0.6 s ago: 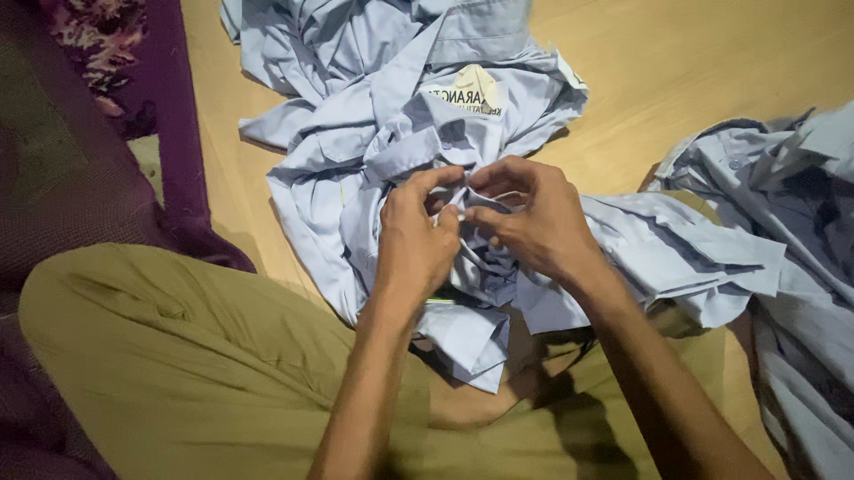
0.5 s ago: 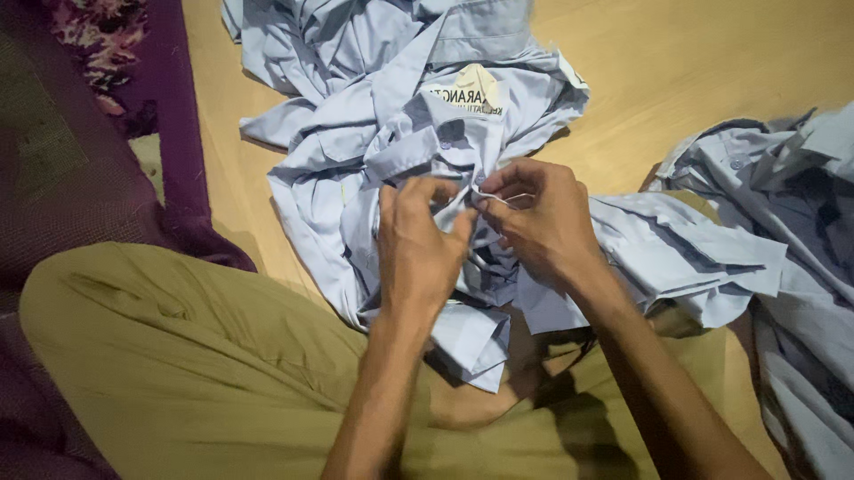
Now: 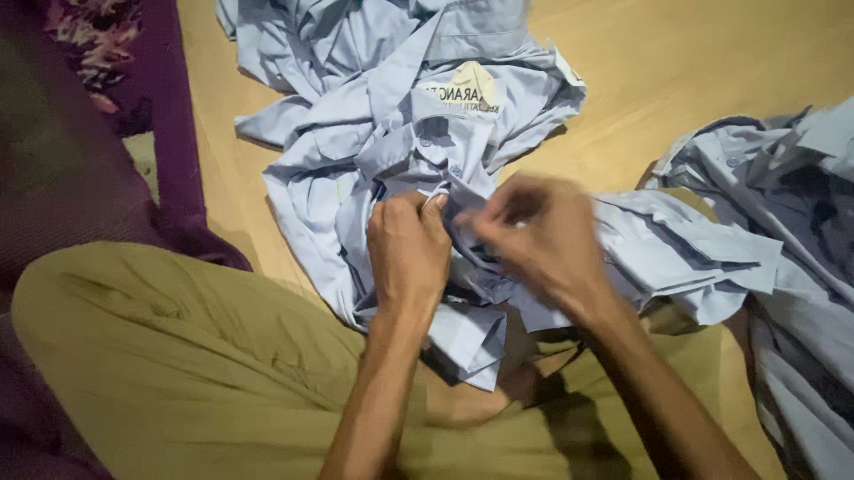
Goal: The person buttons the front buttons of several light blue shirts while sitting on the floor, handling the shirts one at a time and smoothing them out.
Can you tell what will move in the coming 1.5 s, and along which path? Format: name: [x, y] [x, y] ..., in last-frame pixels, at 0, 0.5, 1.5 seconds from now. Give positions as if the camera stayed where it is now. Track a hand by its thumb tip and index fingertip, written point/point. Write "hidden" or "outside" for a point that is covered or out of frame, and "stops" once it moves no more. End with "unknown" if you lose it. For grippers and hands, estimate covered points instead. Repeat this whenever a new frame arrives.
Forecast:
left hand: [430, 198]/[431, 217] [446, 185]/[445, 198] [437, 215]/[426, 209]
right hand: [463, 223]/[482, 219] [461, 221]/[471, 237] [484, 225]/[485, 228]

